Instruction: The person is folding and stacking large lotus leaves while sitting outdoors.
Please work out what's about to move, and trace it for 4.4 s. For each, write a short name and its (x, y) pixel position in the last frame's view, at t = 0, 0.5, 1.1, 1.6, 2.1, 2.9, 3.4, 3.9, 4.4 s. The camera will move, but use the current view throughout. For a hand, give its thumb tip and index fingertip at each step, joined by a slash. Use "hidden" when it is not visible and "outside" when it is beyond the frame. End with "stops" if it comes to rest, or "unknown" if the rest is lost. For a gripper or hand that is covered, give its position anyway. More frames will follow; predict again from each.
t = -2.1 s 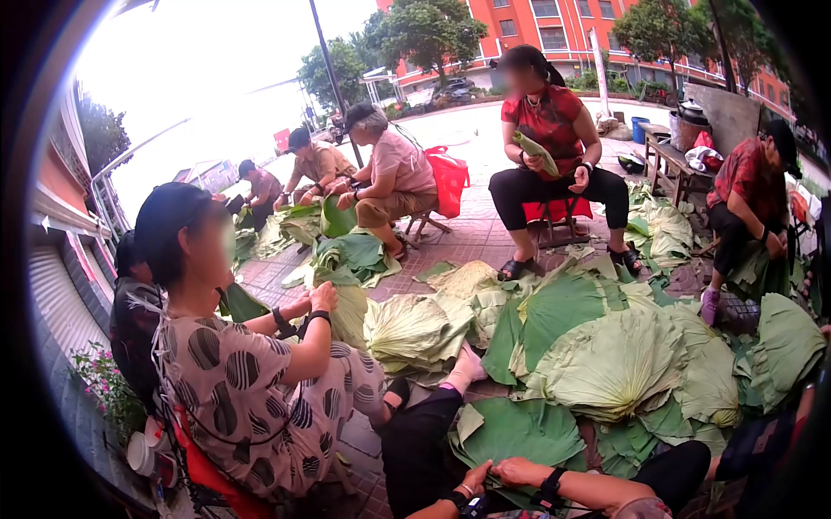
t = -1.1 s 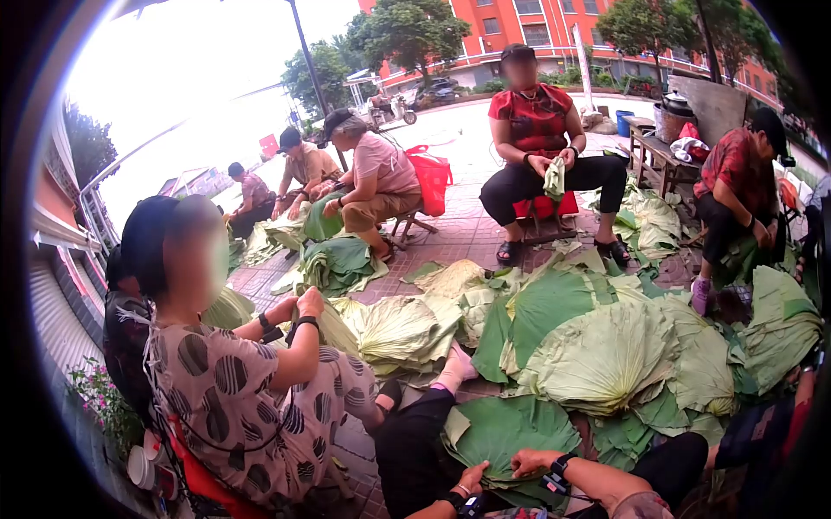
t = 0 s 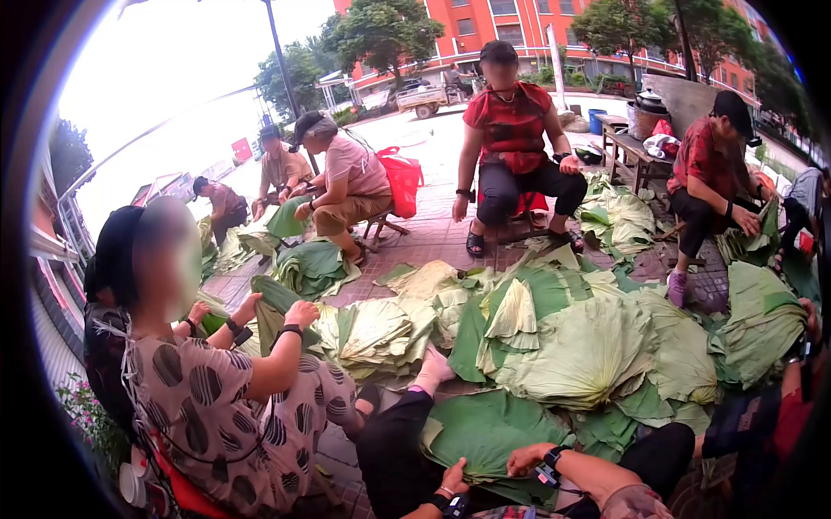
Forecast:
right hand: (509, 472)/(516, 473) (513, 461)/(516, 461) (505, 459)/(500, 456) (506, 459)/(503, 458) (504, 460)/(500, 457) (502, 462)/(498, 456) (543, 404)/(548, 394) (586, 390)/(590, 391) (595, 384)/(598, 384)

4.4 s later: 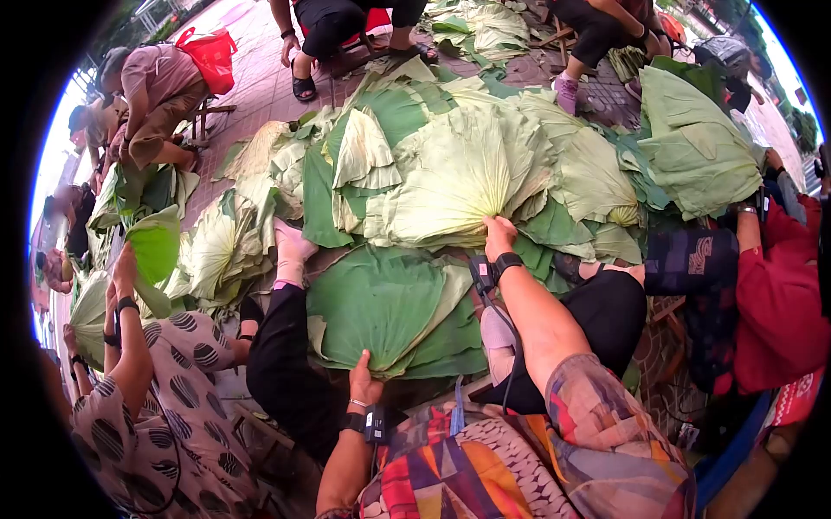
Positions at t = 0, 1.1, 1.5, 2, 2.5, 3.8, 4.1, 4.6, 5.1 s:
stack of folded green lotus leaves: (387, 309) (376, 307) (370, 310) (380, 312) stops
folded lotus leaf: (457, 175) (461, 164) (382, 304) (385, 310) (384, 311) hidden hidden hidden hidden
folded lotus leaf: hidden hidden (448, 191) (448, 191) (456, 183) (363, 322) (360, 318) (367, 316) (369, 312)
folded lotus leaf: hidden hidden hidden hidden hidden (454, 183) (454, 183) (462, 175) (468, 166)
left hand: (366, 347)/(372, 345) (366, 348)/(366, 344) (342, 345)/(364, 338) (369, 346)/(372, 344) (370, 349)/(373, 346) (369, 345)/(370, 343) (371, 348)/(372, 346) stops
right hand: (486, 213)/(490, 213) (421, 184)/(425, 175) (378, 352)/(372, 344) (386, 310)/(387, 300) (475, 230)/(479, 230) (382, 353)/(378, 347) (420, 266)/(421, 256) (476, 208)/(485, 209) (475, 202)/(480, 200)

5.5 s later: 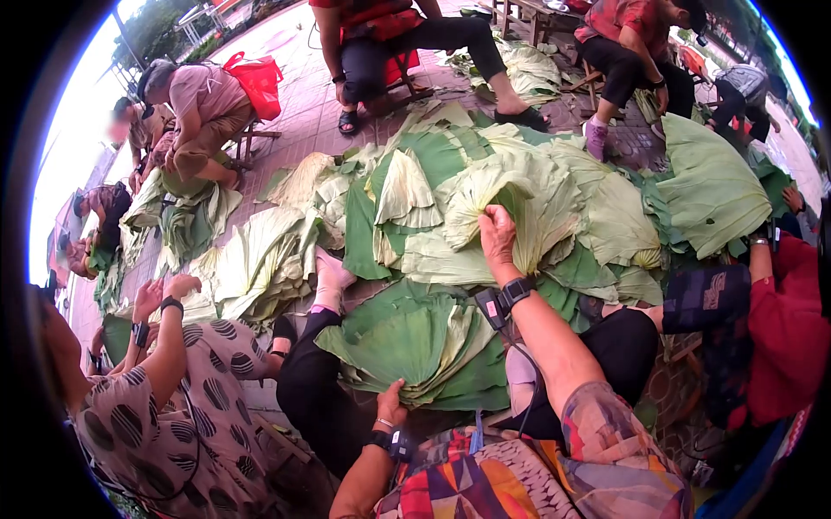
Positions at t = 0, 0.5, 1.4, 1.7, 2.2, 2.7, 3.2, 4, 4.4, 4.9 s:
folded lotus leaf: (500, 197) (404, 343) (406, 346) (407, 343) (411, 340) (410, 340) hidden hidden hidden hidden
folded lotus leaf: hidden (490, 228) (490, 228) (490, 228) (495, 218) (529, 207) (422, 337) (412, 338) stops
right hand: (481, 216)/(483, 209) (418, 383)/(412, 378) (461, 348)/(458, 338) (485, 342)/(486, 334) (513, 271)/(520, 273) (475, 227)/(480, 220) (414, 386)/(408, 378) (414, 352)/(413, 342) (518, 269)/(524, 271) (522, 231)/(528, 231)

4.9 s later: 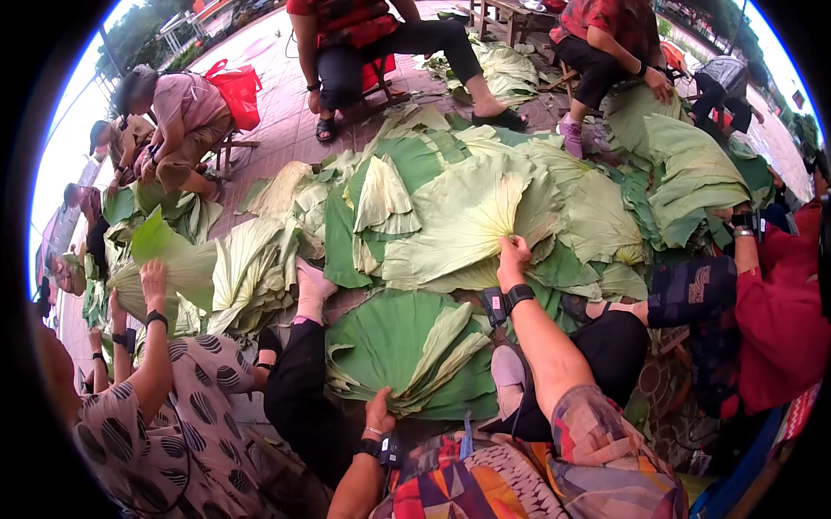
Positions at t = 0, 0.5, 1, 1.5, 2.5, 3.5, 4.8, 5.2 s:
stack of folded green lotus leaves: (403, 350) (398, 353) (399, 355) (402, 357) (401, 363) (405, 352) (394, 352) (418, 337)
folded lotus leaf: (465, 221) (384, 338) (391, 341) (398, 346) hidden hidden hidden hidden
folded lotus leaf: hidden (463, 233) (463, 233) (472, 228) (377, 344) (398, 336) (395, 346) hidden
folded lotus leaf: hidden hidden hidden hidden (467, 234) (485, 222) (404, 207) (440, 336)
left hand: (389, 385)/(391, 383) (388, 383)/(392, 383) (384, 379)/(391, 380) (388, 383)/(392, 382) (385, 382)/(392, 381) (387, 381)/(395, 381) (384, 378)/(395, 375) (403, 372)/(415, 369)
right hand: (500, 233)/(507, 233) (392, 375)/(390, 369) (400, 392)/(396, 381) (489, 286)/(495, 283) (395, 382)/(397, 373) (473, 286)/(477, 283) (396, 292)/(396, 280) (398, 398)/(397, 391)

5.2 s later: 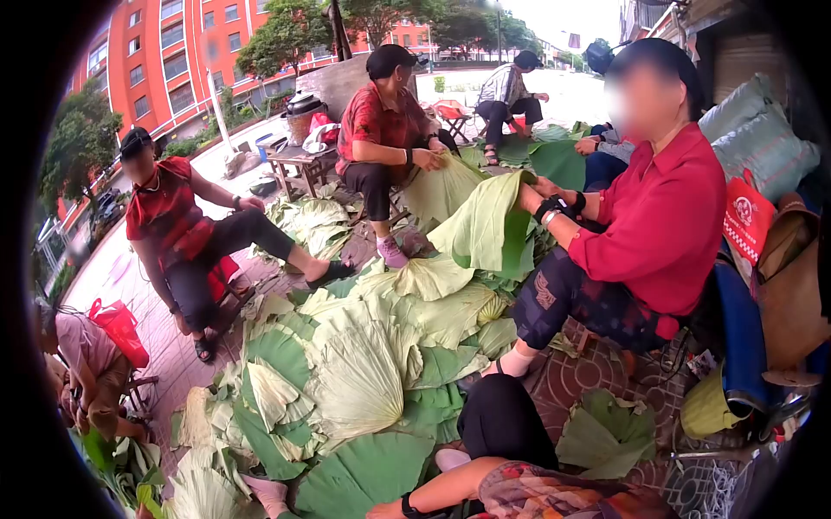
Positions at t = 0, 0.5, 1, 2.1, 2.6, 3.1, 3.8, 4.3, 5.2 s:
stack of folded green lotus leaves: (366, 485) (358, 500) (360, 504) (351, 508) (355, 510) (353, 502) (356, 504) (353, 502) (346, 507)
folded lotus leaf: (366, 477) (352, 488) (340, 490) hidden hidden hidden hidden hidden hidden
folded lotus leaf: (361, 370) (361, 370) (353, 378) (326, 508) (334, 506) (336, 494) (337, 500) hidden hidden
folded lotus leaf: hidden hidden hidden (355, 372) (355, 372) (355, 372) (315, 355) (347, 498) (339, 498)
left hand: (375, 516)/(385, 509) outside/(380, 517) outside outside outside outside outside outside outside
right hand: outside outside/(371, 516) (388, 419)/(395, 410) outside (357, 467)/(354, 459) (391, 402)/(394, 399) (314, 395)/(317, 389) outside/(371, 516) (354, 428)/(358, 420)

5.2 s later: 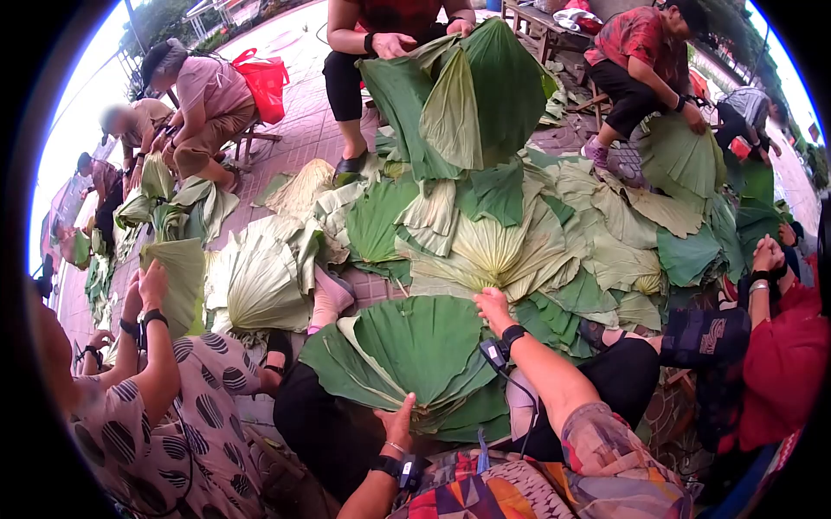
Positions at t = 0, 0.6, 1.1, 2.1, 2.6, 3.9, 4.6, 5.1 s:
folded lotus leaf: (493, 247) (495, 241) (494, 217) (411, 362) (413, 349) hidden hidden hidden
folded lotus leaf: hidden hidden hidden (494, 261) (494, 261) (426, 318) (420, 352) (423, 350)
left hand: (412, 393)/(384, 395) (405, 403)/(398, 402) (403, 396)/(411, 399) (403, 383)/(417, 389) (411, 395)/(414, 397) stops
right hand: (474, 293)/(480, 288) (496, 269)/(499, 269) (494, 228)/(497, 232) (425, 406)/(420, 399) (448, 332)/(448, 322) (417, 360)/(418, 356) (442, 328)/(442, 320) (491, 288)/(491, 288)

